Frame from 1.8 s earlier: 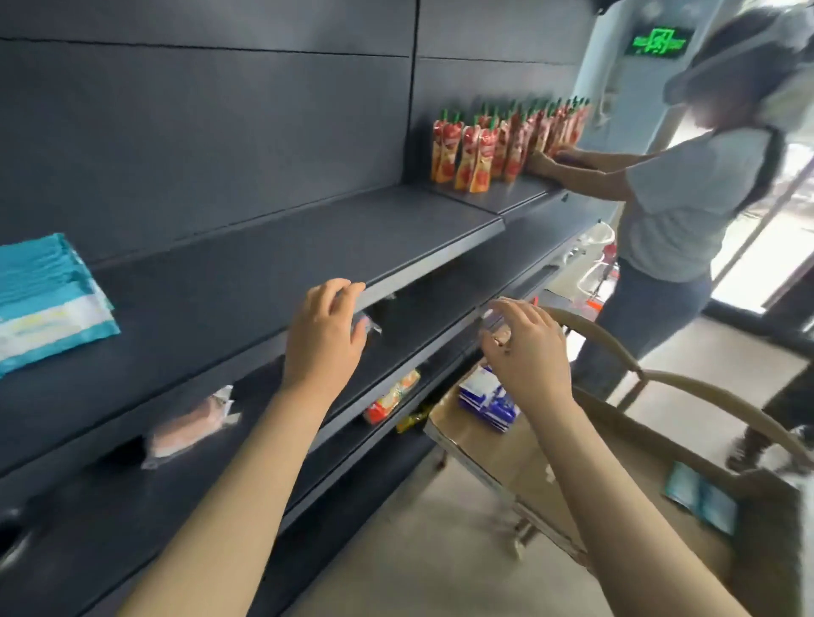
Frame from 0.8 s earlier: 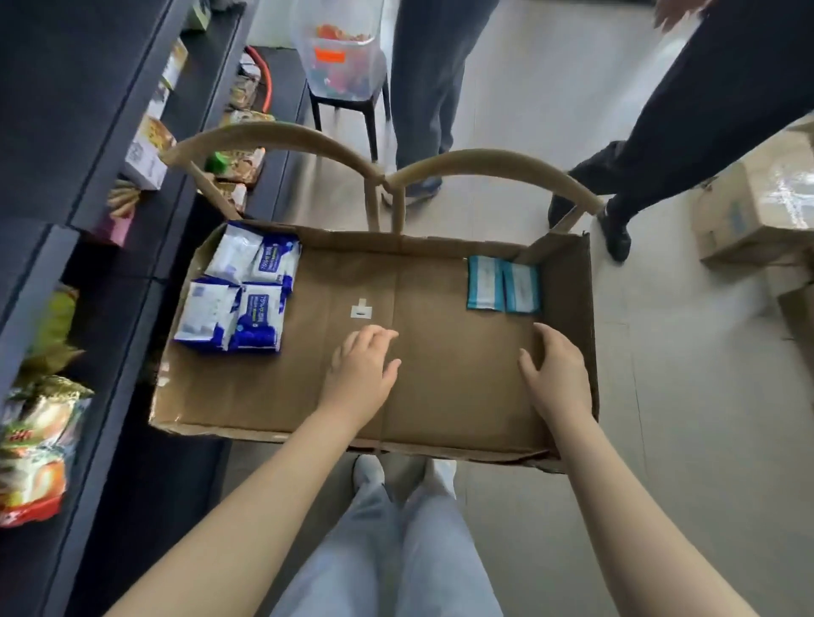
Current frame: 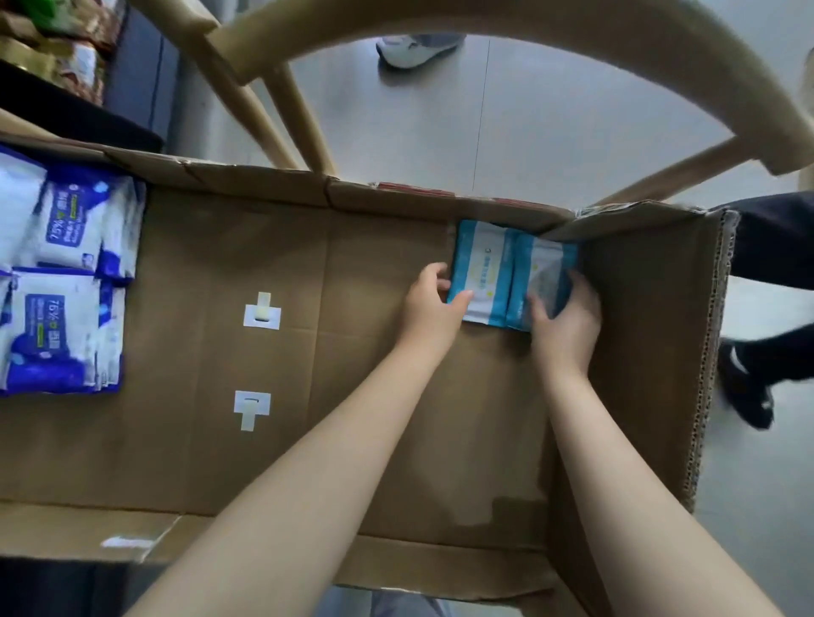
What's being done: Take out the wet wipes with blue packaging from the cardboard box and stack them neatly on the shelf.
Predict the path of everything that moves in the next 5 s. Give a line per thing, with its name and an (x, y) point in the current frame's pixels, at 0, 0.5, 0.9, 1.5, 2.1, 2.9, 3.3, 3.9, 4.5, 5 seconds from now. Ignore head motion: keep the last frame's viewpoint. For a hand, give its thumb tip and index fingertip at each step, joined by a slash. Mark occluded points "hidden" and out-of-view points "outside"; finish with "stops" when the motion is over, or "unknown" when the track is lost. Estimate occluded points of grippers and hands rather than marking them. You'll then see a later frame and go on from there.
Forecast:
teal wet wipes pack: (485, 272) (380, 344) hidden hidden hidden hidden hidden hidden hidden hidden
teal wet wipes pack: (543, 280) (498, 335) outside hidden hidden hidden hidden hidden hidden hidden
left hand: (466, 288)/(441, 265) (367, 340)/(371, 344) outside unknown
right hand: (532, 293)/(567, 270) (505, 335)/(522, 334) unknown

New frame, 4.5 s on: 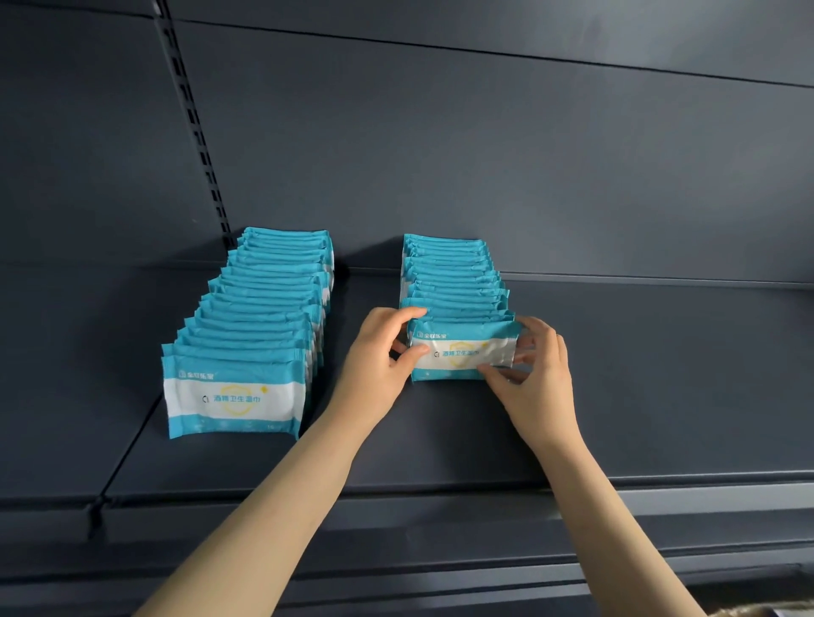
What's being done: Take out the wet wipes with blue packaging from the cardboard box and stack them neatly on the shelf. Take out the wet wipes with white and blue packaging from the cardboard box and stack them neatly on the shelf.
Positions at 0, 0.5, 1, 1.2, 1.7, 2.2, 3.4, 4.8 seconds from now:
left hand: (426, 345)/(424, 310) (420, 348)/(419, 309) (423, 345)/(415, 295) (453, 340)/(454, 295) outside outside outside outside
right hand: (482, 368)/(513, 321) (490, 381)/(505, 369) (513, 376)/(525, 362) (584, 369)/(594, 347) outside outside outside outside

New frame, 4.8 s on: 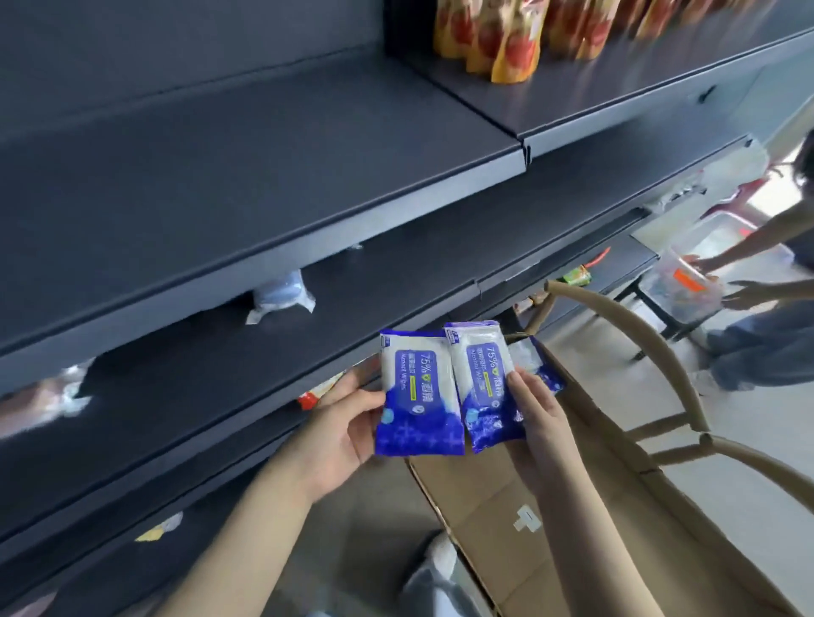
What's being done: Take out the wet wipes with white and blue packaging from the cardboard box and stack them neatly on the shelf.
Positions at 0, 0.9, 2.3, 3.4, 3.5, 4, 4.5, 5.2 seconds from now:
white and blue alcohol wipes pack: (418, 392) outside outside hidden hidden hidden hidden hidden
white and blue alcohol wipes pack: (485, 382) (99, 212) outside outside outside outside stops
left hand: (391, 400)/(398, 362) outside outside outside outside outside (244, 384)/(252, 342) (429, 420)/(434, 392)
right hand: (506, 375)/(496, 371) (99, 210)/(97, 191) outside (32, 125)/(41, 98) (35, 121)/(50, 99) (74, 180)/(89, 134) (365, 423)/(391, 382) (517, 477)/(537, 464)

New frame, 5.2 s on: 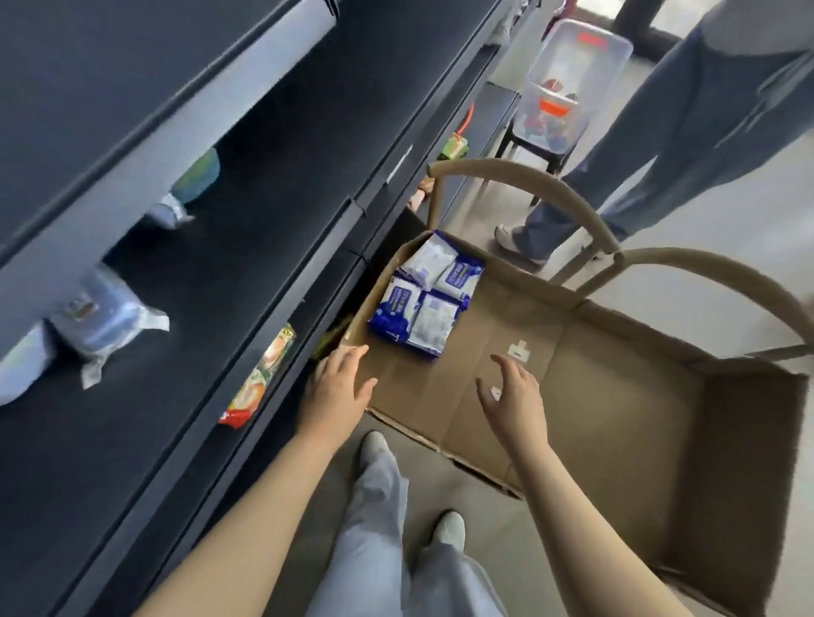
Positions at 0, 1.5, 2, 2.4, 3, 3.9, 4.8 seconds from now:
white and blue alcohol wipes pack: (396, 309) (387, 321) outside hidden hidden outside outside
white and blue alcohol wipes pack: (432, 324) (468, 317) (276, 321) outside outside outside hidden
left hand: (371, 377)/(363, 345) (383, 334)/(378, 331) (18, 545)/outside unknown
right hand: (480, 383)/(493, 361) (457, 310)/(454, 308) (207, 394)/(217, 346) unknown

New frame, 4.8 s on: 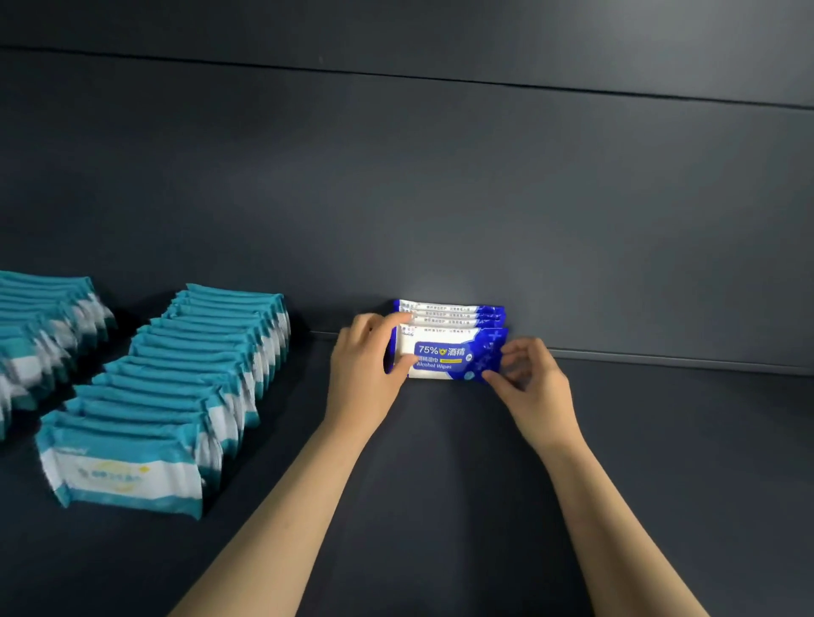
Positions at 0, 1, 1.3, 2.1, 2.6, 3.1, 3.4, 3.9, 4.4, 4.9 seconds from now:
left hand: (410, 356)/(402, 316) (401, 359)/(385, 310) (388, 361)/(361, 307) outside outside outside outside outside outside outside
right hand: (483, 374)/(501, 357) (495, 380)/(503, 353) (523, 380)/(535, 347) outside outside outside outside outside outside unknown

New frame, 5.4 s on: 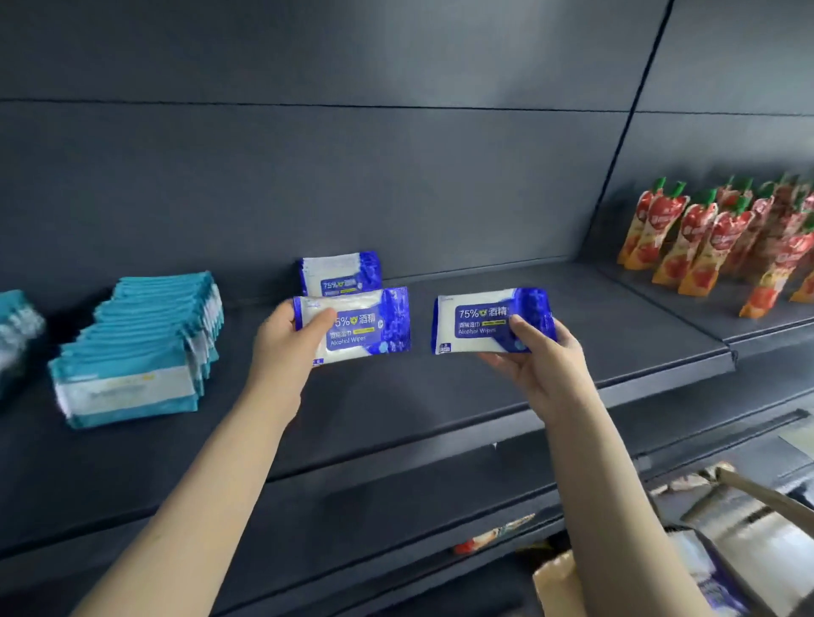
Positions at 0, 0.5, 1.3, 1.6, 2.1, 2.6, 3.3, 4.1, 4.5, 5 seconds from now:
white and blue alcohol wipes pack: (354, 326) (341, 298) (333, 274) hidden hidden hidden hidden hidden hidden hidden
white and blue alcohol wipes pack: (492, 321) (444, 283) (354, 300) (359, 298) (353, 296) (351, 296) (350, 296) (342, 289) (342, 289) hidden
left hand: (329, 309)/(326, 302) (316, 291)/(321, 281) (309, 274)/(306, 269) (327, 296)/(316, 273) (319, 294)/(312, 272) (317, 294)/(311, 276) (314, 297)/(308, 274) (360, 320)/(349, 291) (494, 463)/(496, 418) (638, 577)/(637, 532)
right hand: (510, 320)/(505, 313) (458, 282)/(456, 279) (368, 297)/(377, 295) (373, 298)/(384, 292) (370, 304)/(385, 280) (372, 302)/(383, 291) (376, 300)/(383, 292) (463, 322)/(478, 290) (599, 511)/(631, 467) outside

